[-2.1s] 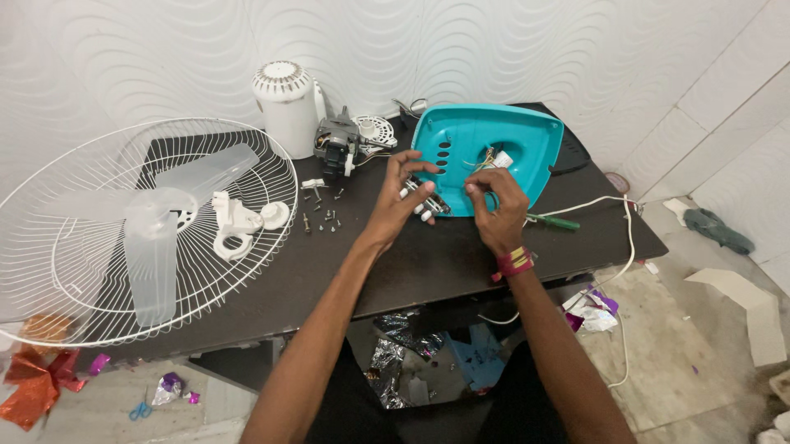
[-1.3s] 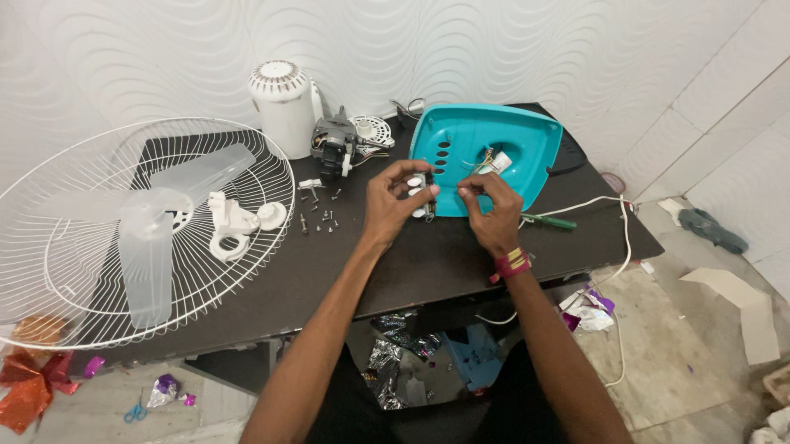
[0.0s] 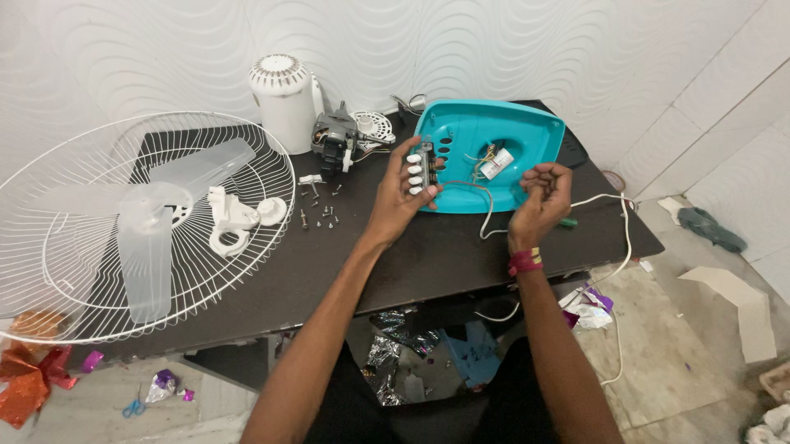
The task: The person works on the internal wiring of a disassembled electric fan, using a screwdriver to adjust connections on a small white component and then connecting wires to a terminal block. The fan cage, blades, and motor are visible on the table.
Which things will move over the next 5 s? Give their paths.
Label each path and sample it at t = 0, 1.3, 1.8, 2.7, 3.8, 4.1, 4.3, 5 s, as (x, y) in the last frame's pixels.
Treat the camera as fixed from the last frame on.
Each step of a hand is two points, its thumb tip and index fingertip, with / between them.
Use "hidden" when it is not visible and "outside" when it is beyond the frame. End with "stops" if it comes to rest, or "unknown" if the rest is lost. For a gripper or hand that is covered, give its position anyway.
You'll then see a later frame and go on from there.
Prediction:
push-button switch block: (422, 170) hidden hidden hidden hidden hidden (425, 199) (429, 201)
left hand: (437, 187)/(419, 141) (413, 201)/(418, 192) (444, 204)/(444, 195) (447, 205)/(440, 199) (450, 215)/(444, 208) (444, 207)/(442, 198) (440, 200)/(437, 190) (445, 195)/(444, 191)
right hand: (537, 178)/(539, 166) (455, 198)/(456, 194) (457, 197)/(457, 194) (451, 206)/(453, 201) (456, 207)/(458, 202) (456, 203)/(459, 200) (458, 197)/(457, 193) (454, 195)/(457, 190)

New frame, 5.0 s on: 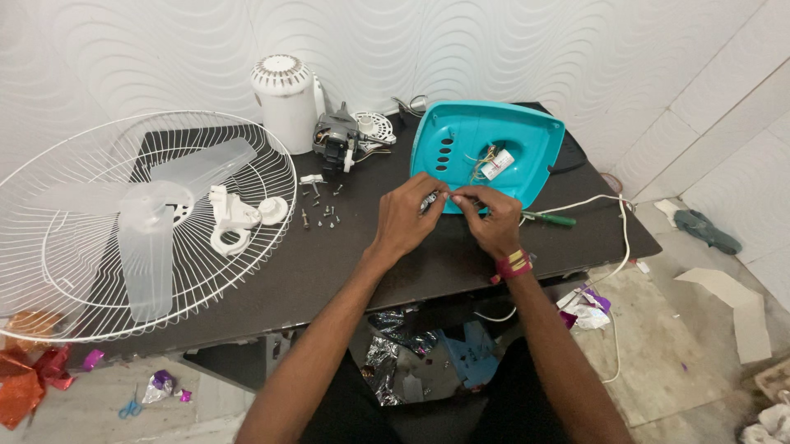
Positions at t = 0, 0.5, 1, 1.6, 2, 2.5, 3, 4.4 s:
push-button switch block: (430, 200) (428, 219) (422, 217) (421, 219) (421, 220) (431, 206) (434, 203) (424, 195)
dark desk drawer: (475, 303) (475, 303) (487, 306) (508, 333) (495, 319) (472, 305) stops
left hand: (445, 194)/(444, 190) (440, 180)/(443, 184) (440, 182)/(442, 182) (438, 183)/(439, 184) (437, 187)/(437, 181) (456, 206)/(451, 187) (452, 203)/(450, 181) (431, 190)/(418, 163)
right hand: (454, 194)/(457, 189) (570, 269)/(570, 267) (491, 335)/(502, 329) (525, 385)/(521, 378) (508, 351)/(510, 345) (493, 225)/(493, 212) (461, 203)/(462, 199) (452, 197)/(452, 191)

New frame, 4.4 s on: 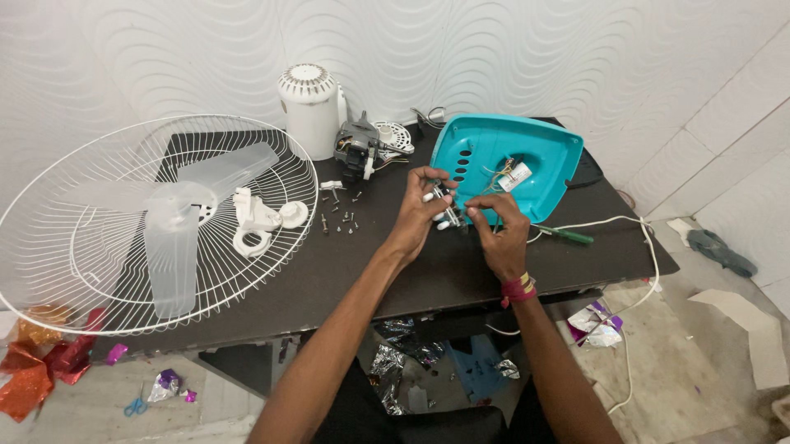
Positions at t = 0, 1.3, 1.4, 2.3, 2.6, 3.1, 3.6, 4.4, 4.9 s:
left hand: (450, 202)/(438, 175) (455, 206)/(459, 182) (454, 207)/(461, 182) (456, 207)/(460, 182) (459, 208)/(464, 184) (458, 211)/(463, 187) (458, 208)/(459, 182) (454, 225)/(459, 180) (452, 196)/(451, 174)
right hand: (471, 209)/(471, 204) (466, 209)/(469, 204) (467, 209)/(469, 205) (466, 209)/(469, 204) (466, 211)/(468, 206) (465, 211)/(468, 208) (468, 208)/(482, 203) (463, 206)/(466, 204) (492, 198)/(495, 192)

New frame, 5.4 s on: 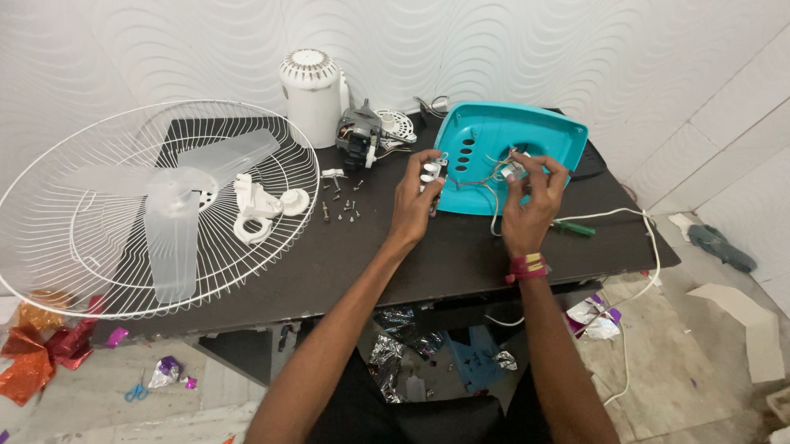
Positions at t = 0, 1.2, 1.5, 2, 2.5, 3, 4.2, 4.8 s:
push-button switch block: (434, 178) (461, 174) (461, 173) (460, 175) (459, 175) (459, 176) (456, 182) (458, 183)
left hand: (440, 180)/(438, 155) (464, 176)/(464, 149) (467, 179)/(469, 153) (465, 180)/(468, 154) (468, 182)/(470, 155) (466, 182)/(469, 155) (465, 186)/(466, 159) (465, 189)/(470, 160)
right hand: (512, 175)/(515, 157) (484, 182)/(488, 174) (485, 183)/(489, 173) (483, 184)/(487, 175) (490, 180)/(490, 179) (503, 178)/(498, 190) (489, 191)/(495, 190) (482, 188)/(490, 182)

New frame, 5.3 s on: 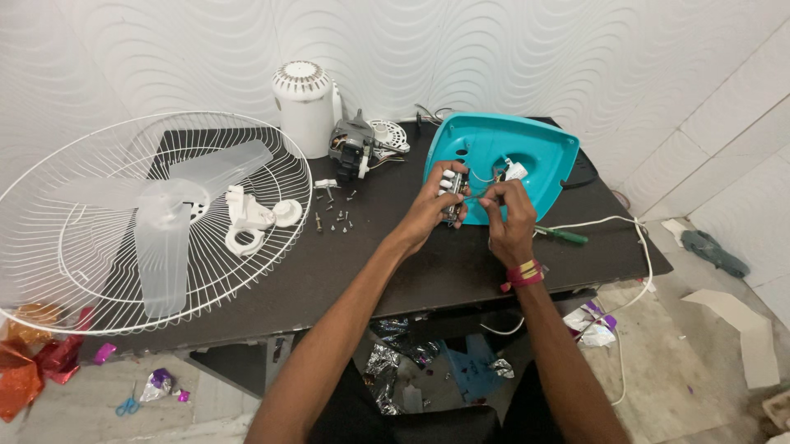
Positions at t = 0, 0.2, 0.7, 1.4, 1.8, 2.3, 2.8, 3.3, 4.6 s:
push-button switch block: (453, 192) (454, 194) (451, 197) (450, 199) (453, 200) (454, 202) (455, 201) (457, 199) (477, 191)
left hand: (460, 196)/(464, 171) (459, 192)/(465, 173) (453, 193)/(464, 174) (453, 195)/(457, 184) (456, 195)/(458, 184) (458, 198)/(459, 185) (464, 201)/(460, 180) (459, 203)/(454, 183) (474, 203)/(463, 187)

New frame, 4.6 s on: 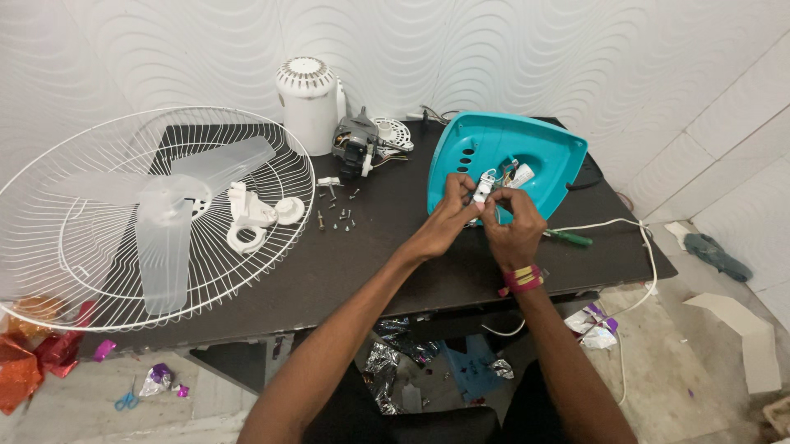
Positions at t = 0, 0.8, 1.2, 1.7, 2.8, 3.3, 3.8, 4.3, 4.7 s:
push-button switch block: (483, 192) (476, 201) (471, 200) (459, 198) (459, 204) stops
left hand: (479, 204)/(469, 188) (472, 197)/(462, 184) (465, 187)/(462, 184) (449, 180)/(461, 190) (445, 183)/(471, 202) (446, 185)/(471, 202) (446, 185)/(469, 204) (456, 186)/(462, 195) (465, 200)/(467, 196)
right hand: (486, 197)/(496, 194) (495, 199)/(491, 191) (492, 197)/(504, 188) (492, 199)/(505, 202) (487, 203)/(506, 212) (485, 202)/(506, 210) (485, 203)/(506, 212) (485, 204)/(503, 209) (484, 206)/(506, 215)

